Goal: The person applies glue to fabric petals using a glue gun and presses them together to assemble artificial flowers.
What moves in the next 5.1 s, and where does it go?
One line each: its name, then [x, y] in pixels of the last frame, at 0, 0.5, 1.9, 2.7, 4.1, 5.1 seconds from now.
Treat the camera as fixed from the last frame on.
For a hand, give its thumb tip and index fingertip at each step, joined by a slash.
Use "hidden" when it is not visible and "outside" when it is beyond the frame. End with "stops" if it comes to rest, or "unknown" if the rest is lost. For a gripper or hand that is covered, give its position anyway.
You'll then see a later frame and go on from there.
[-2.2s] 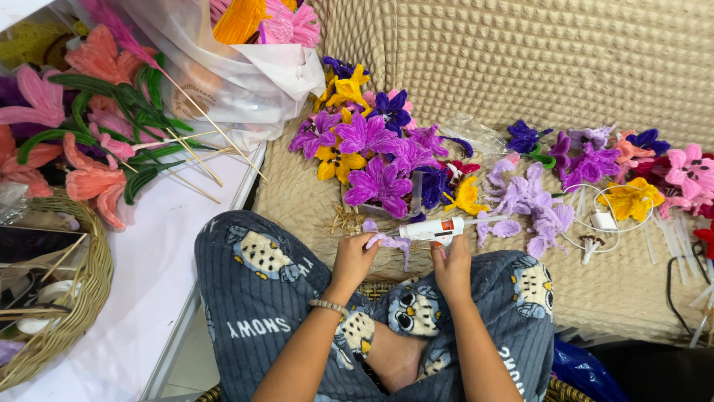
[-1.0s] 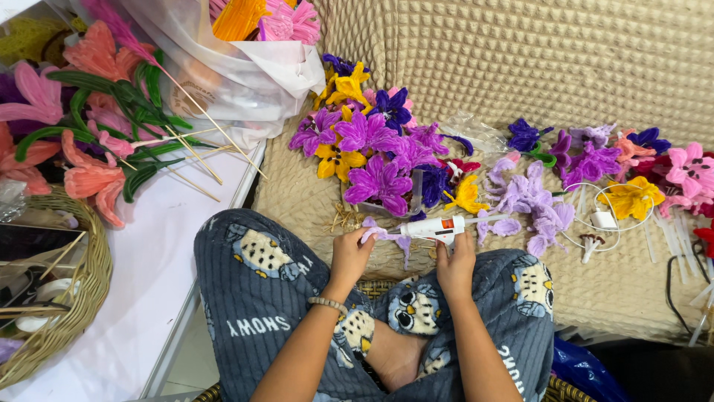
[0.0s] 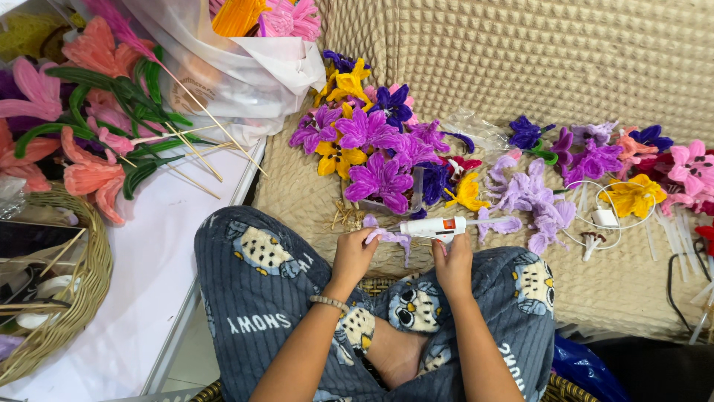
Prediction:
white hot glue gun: [437, 228] [438, 227] [439, 228] [438, 228] [449, 218] [453, 221]
lavender fabric petal: [379, 234] [376, 232] [380, 235] [375, 232] [360, 232] [361, 226]
lavender fabric petal: [405, 242] [405, 242] [405, 242] [405, 242] [405, 242] [424, 235]
left hand: [379, 237]/[380, 231] [374, 236]/[375, 230] [378, 240]/[379, 238] [373, 236]/[373, 230] [358, 236]/[360, 233] [363, 232]/[361, 223]
right hand: [436, 242]/[450, 226] [442, 240]/[448, 228] [429, 242]/[450, 226] [439, 240]/[448, 229] [451, 233]/[468, 225] [419, 237]/[419, 235]

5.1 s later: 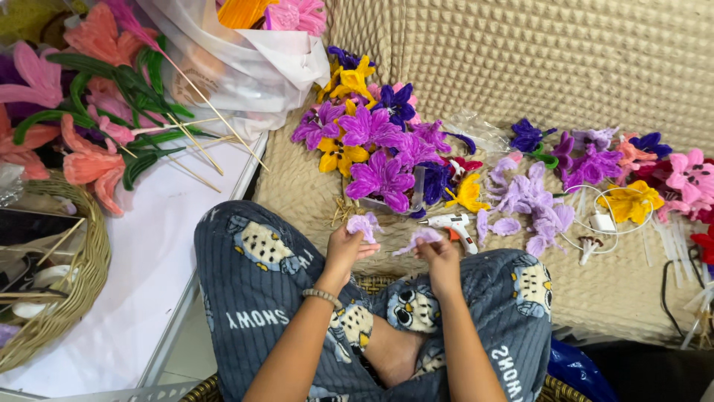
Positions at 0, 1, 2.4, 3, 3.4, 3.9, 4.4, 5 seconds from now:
lavender fabric petal: [360, 226] [369, 235] [378, 236] [378, 238] [369, 233] [378, 241] stops
lavender fabric petal: [424, 237] [408, 245] [415, 265] [414, 264] [414, 242] [404, 241] stops
left hand: [363, 232]/[361, 223] [372, 241]/[372, 236] [384, 243]/[383, 246] [385, 245]/[386, 247] [373, 234]/[372, 233] [379, 243]/[380, 245] stops
right hand: [418, 239]/[418, 236] [407, 248]/[407, 246] [389, 262]/[392, 263] [387, 263]/[390, 262] [404, 248]/[403, 246] [400, 249]/[401, 247] stops

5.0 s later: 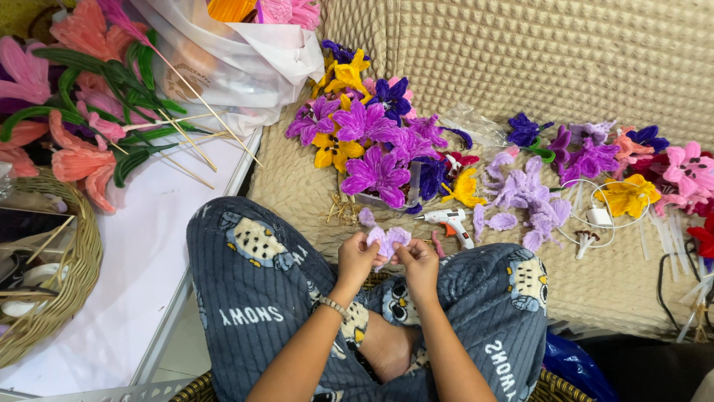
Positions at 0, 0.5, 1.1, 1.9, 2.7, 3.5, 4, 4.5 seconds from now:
lavender fabric petal: [378, 238] [381, 236] [381, 235] [382, 234] [381, 235] [379, 234] [369, 228] [367, 228]
left hand: [378, 242]/[378, 244] [383, 246]/[378, 238] [388, 249]/[386, 246] [393, 246]/[389, 246] [393, 246]/[389, 246] [391, 246]/[389, 249] [385, 240]/[382, 250] [384, 241]/[382, 251]
right hand: [395, 244]/[396, 245] [397, 242]/[394, 253] [393, 248]/[390, 252] [396, 247]/[393, 252] [392, 249]/[393, 251] [391, 248]/[392, 251] [378, 257]/[386, 250] [380, 258]/[380, 257]

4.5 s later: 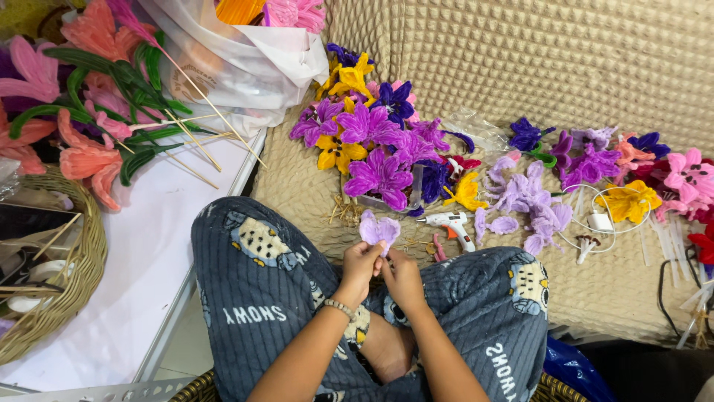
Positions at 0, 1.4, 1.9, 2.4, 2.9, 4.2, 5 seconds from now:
white hot glue gun: [451, 222] [466, 197] [428, 226] [424, 226] [421, 222] [420, 215] [421, 216]
lavender fabric petal: [369, 229] [345, 215] [393, 246] [390, 246] [386, 244] [361, 229] [361, 229]
lavender fabric petal: [388, 230] [359, 208] [406, 242] [403, 239] [401, 239] [369, 223] [370, 222]
left hand: [386, 243]/[384, 252] [359, 212]/[356, 216] [404, 250]/[402, 247] [403, 250]/[403, 247] [397, 241]/[398, 242] [365, 227]/[366, 229] [366, 226]/[368, 227]
right hand: [382, 259]/[381, 258] [448, 221]/[467, 213] [406, 242]/[415, 233] [401, 245]/[413, 240] [401, 247]/[405, 237] [408, 233]/[430, 223] [416, 233]/[429, 220]

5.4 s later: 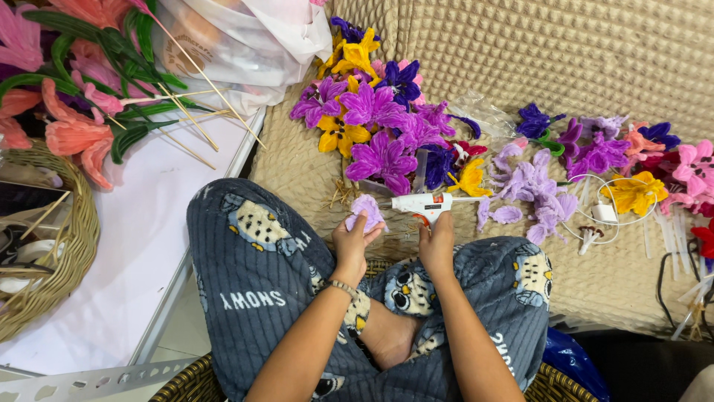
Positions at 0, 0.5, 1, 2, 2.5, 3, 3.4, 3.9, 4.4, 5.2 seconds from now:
white hot glue gun: [424, 204] [422, 205] [421, 206] [464, 205] [455, 211] stops
lavender fabric petal: [359, 216] [356, 213] [355, 213] [324, 170] [328, 174] [339, 186] [351, 201] [361, 210] [358, 208] [363, 211]
lavender fabric petal: [369, 209] [366, 207] [365, 206] [337, 164] [339, 170] [350, 182] [361, 198] [371, 207] [368, 205] [373, 208]
lavender fabric petal: [371, 205] [371, 205] [371, 205] [371, 205] [371, 205] [392, 212] [409, 196] [403, 209] [404, 206] [409, 211]
left hand: [365, 213]/[367, 213] [362, 212]/[365, 212] [361, 208]/[363, 207] [329, 164]/[329, 167] [333, 167]/[331, 172] [346, 185]/[345, 190] [356, 198]/[353, 201] [365, 209]/[364, 209] [363, 203]/[360, 203] [368, 209]/[360, 207]
right hand: [421, 222]/[432, 217] [425, 226]/[433, 221] [423, 226]/[431, 221] [477, 232]/[468, 218] [407, 199]/[416, 207] [399, 219]/[402, 224] [417, 204]/[421, 206] [401, 216]/[404, 215] [409, 210]/[409, 206] [408, 216]/[411, 215]

